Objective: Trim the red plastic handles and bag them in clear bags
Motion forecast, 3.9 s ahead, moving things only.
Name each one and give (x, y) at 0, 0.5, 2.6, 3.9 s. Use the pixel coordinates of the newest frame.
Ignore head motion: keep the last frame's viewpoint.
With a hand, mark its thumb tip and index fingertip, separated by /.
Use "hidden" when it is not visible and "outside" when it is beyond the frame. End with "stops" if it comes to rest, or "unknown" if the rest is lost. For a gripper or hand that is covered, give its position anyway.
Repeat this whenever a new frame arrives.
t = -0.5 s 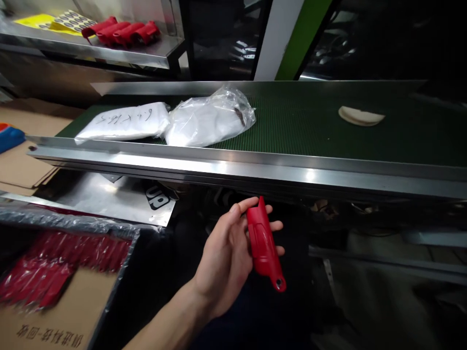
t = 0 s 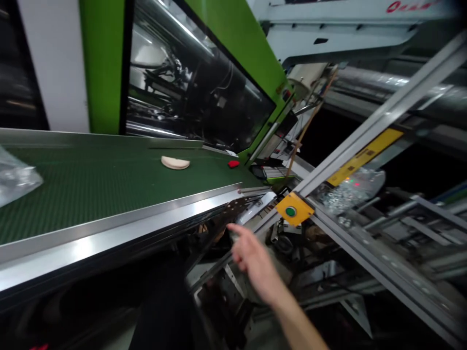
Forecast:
cream-handled trimming knife: (236, 238) (116, 327) outside outside
right hand: (242, 237)/(229, 227) (147, 323)/(99, 321) outside outside

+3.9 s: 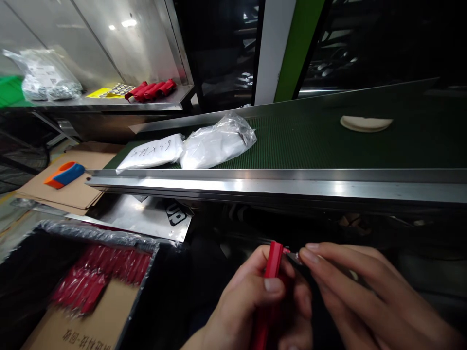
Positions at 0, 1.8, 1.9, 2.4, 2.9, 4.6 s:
red plastic handle: (269, 297) (269, 311) (269, 301) (233, 245) (272, 110) (273, 138)
red plastic handle: outside outside outside outside outside (252, 260)
cream-handled trimming knife: (304, 261) (352, 232) (323, 238) (306, 140) (414, 102) (278, 311)
left hand: (275, 284)/(288, 278) (262, 265)/(286, 284) (262, 259)/(288, 273) (230, 238)/(234, 242) (280, 105)/(273, 104) (217, 241)/(218, 227)
right hand: (330, 281)/(304, 260) (346, 254)/(349, 230) (333, 253)/(324, 235) (305, 143)/(296, 136) (397, 106)/(408, 100) (253, 298)/(249, 265)

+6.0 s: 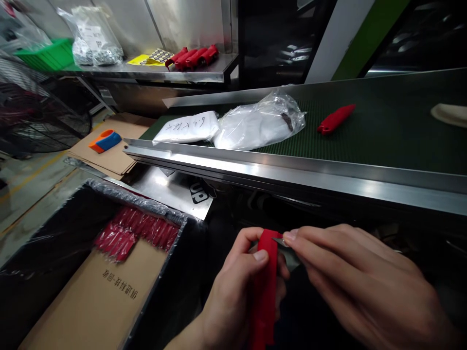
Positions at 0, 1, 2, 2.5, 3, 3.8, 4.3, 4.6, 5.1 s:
red plastic handle: (265, 290) (257, 244) (258, 281) (258, 280) (260, 281) (260, 288) stops
cream-handled trimming knife: (293, 248) hidden (308, 238) (302, 240) (306, 244) (323, 248) (312, 252) stops
left hand: (263, 248)/(272, 244) (252, 209)/(257, 206) (302, 272)/(281, 253) (302, 269)/(281, 251) (307, 276)/(284, 253) (301, 290)/(289, 272) (292, 287)/(296, 271) (291, 285)/(297, 270) (288, 285)/(298, 271)

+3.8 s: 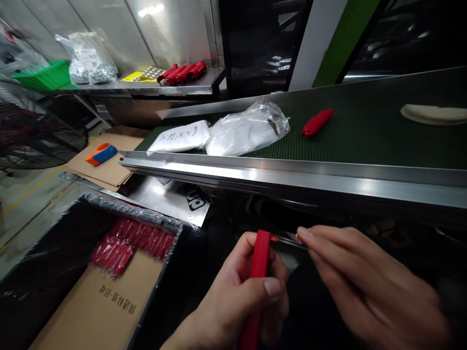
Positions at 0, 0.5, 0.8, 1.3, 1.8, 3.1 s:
red plastic handle: (256, 290) (255, 291) (254, 291) (255, 290) (254, 292) (244, 321)
cream-handled trimming knife: (303, 242) (293, 247) (294, 248) (293, 247) (293, 247) (345, 222)
left hand: (280, 282)/(272, 267) (272, 280)/(277, 265) (271, 278)/(278, 264) (269, 279)/(278, 265) (277, 306)/(279, 280) (263, 274)/(329, 323)
right hand: (321, 257)/(299, 233) (315, 270)/(289, 248) (317, 274)/(291, 251) (317, 270)/(291, 250) (313, 261)/(292, 241) (339, 240)/(331, 215)

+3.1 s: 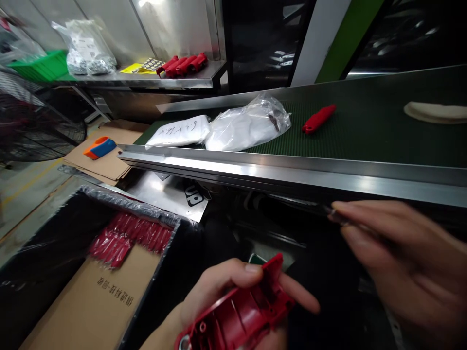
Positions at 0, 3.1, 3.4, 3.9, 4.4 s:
red plastic handle: (237, 313) (194, 235) (200, 220) (237, 231) (288, 241)
cream-handled trimming knife: (343, 218) hidden (363, 151) stops
small clear plastic bag: hidden (240, 134) (217, 222) (248, 259) (254, 239)
left hand: (259, 268)/(322, 317) (201, 219)/(207, 210) (219, 214)/(209, 201) (241, 239)/(235, 208) (242, 217)/(236, 222)
right hand: (336, 236)/(329, 210) (235, 134)/(242, 141) (224, 217)/(235, 235) (236, 242)/(231, 239) (320, 270)/(312, 260)

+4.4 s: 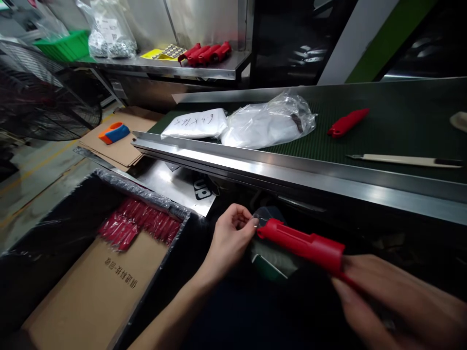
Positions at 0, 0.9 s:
red plastic handle: (310, 249) (287, 256)
right hand: (346, 285)/(340, 273) (316, 297)/(297, 284)

